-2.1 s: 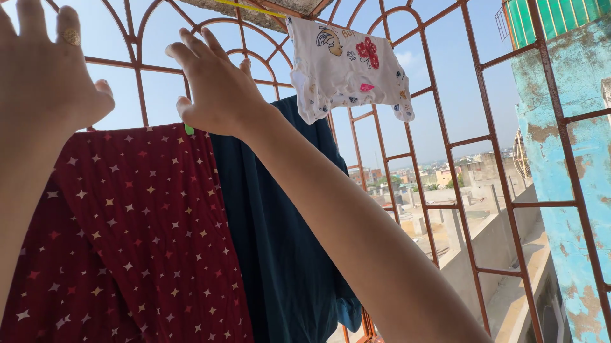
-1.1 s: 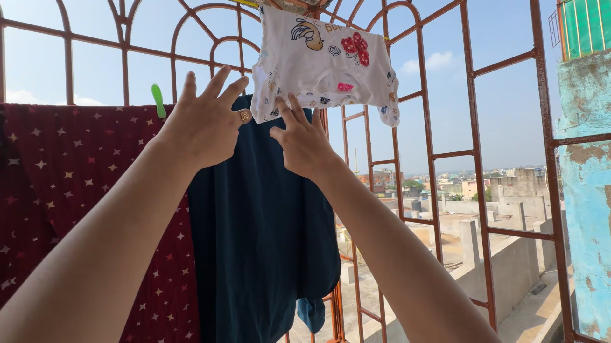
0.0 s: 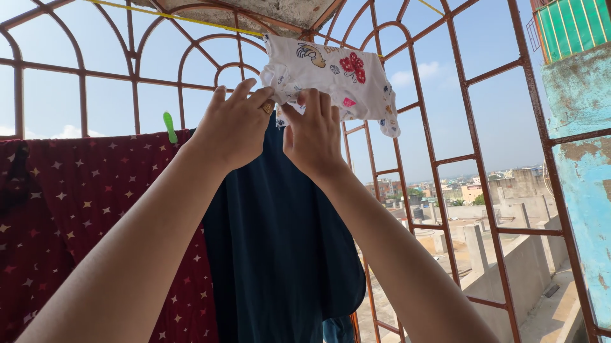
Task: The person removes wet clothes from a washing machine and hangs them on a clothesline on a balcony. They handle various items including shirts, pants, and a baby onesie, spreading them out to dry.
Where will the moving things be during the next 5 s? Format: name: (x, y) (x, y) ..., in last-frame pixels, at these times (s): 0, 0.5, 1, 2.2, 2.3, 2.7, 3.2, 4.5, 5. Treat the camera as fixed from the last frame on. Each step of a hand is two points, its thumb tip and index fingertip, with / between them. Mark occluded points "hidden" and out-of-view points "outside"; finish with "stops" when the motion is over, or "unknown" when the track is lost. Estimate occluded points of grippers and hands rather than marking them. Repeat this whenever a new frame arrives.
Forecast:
left hand: (255, 124)/(266, 105) (217, 139)/(226, 126) (69, 216)/(82, 203) unknown
right hand: (293, 127)/(284, 108) (277, 150)/(273, 134) (174, 204)/(165, 191) unknown

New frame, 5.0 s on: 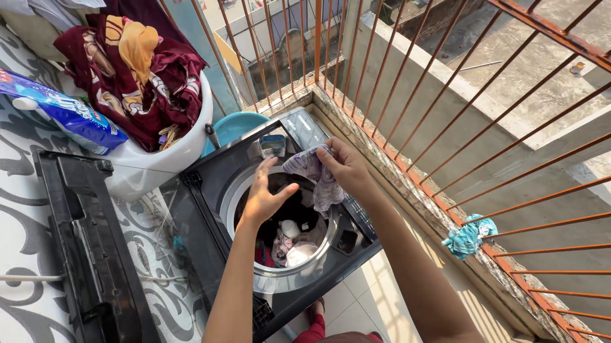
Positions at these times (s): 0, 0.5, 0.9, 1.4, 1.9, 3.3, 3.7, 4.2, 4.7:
purple marble-patterned leggings: (317, 174) (425, 216) outside outside outside outside outside outside hidden
left hand: (293, 186)/(275, 160) (437, 169)/(419, 162) outside outside outside outside outside outside unknown
right hand: (320, 149)/(320, 154) (485, 172)/(477, 167) outside outside outside outside outside unknown

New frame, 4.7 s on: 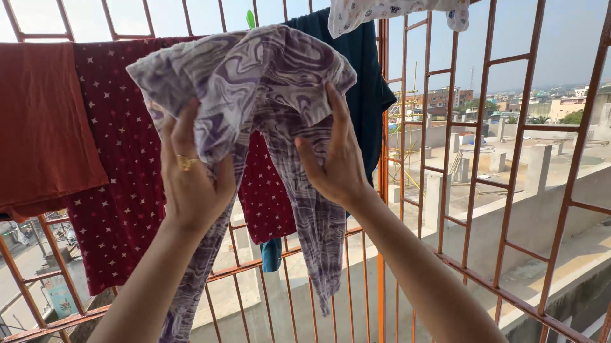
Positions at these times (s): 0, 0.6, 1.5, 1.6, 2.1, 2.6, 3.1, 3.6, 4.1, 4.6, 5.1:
purple marble-patterned leggings: (263, 100) (264, 79) outside outside (247, 8) (241, 26) (251, 27) (247, 29) (257, 32) (262, 33) (255, 19)
left hand: (214, 143)/(189, 106) (209, 100)/(207, 66) outside outside outside outside outside outside outside outside outside
right hand: (308, 140)/(331, 97) (310, 78)/(321, 37) outside outside outside outside outside outside outside outside outside

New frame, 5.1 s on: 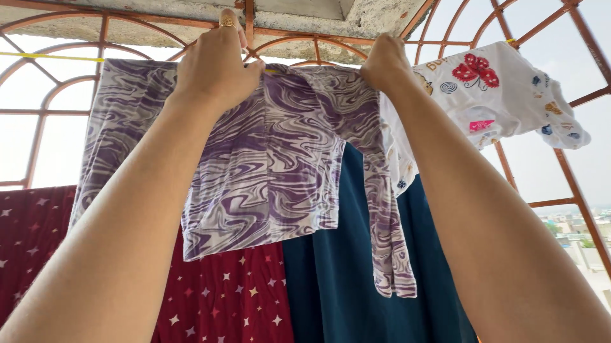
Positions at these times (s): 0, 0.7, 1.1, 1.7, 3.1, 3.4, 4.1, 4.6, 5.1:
purple marble-patterned leggings: (253, 152) (284, 161) (278, 127) stops
left hand: (257, 67)/(238, 52) (264, 82)/(267, 70) (212, 194)/(214, 149) unknown
right hand: (376, 67)/(379, 61) (340, 73)/(364, 76) (233, 194)/(259, 145) outside unknown

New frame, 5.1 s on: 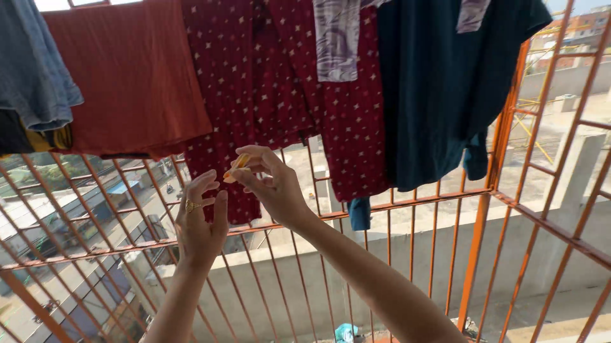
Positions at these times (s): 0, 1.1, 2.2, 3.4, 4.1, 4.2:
orange clothespin: (237, 168) outside outside outside stops
left hand: (223, 192)/(213, 175) outside outside outside outside outside
right hand: (237, 173)/(239, 153) outside outside outside outside outside

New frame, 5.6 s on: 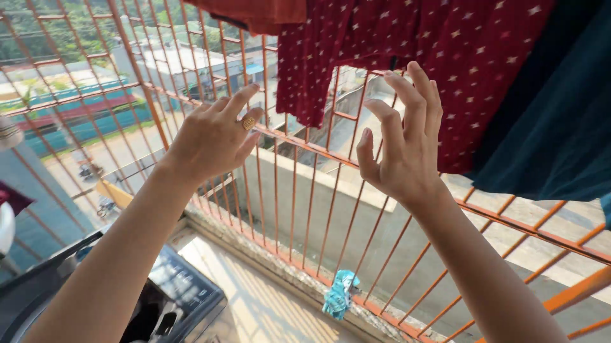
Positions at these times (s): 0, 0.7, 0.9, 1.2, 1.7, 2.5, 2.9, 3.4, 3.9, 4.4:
black leggings: hidden (134, 335) (134, 335) (134, 335) (134, 335) (94, 321) (67, 293) (44, 265) (100, 166) (195, 119)
left hand: (257, 136)/(254, 115) (62, 326)/(57, 323) outside outside outside (101, 316)/(88, 315) (37, 284)/(31, 280) outside (10, 132)/(8, 131) (131, 103)/(124, 94)
right hand: (369, 125)/(367, 100) (107, 271)/(92, 260) (114, 298)/(106, 295) (141, 328)/(141, 330) outside (87, 305)/(84, 302) (74, 243)/(79, 238) (91, 221)/(83, 234) (133, 122)/(146, 111) (242, 94)/(232, 87)

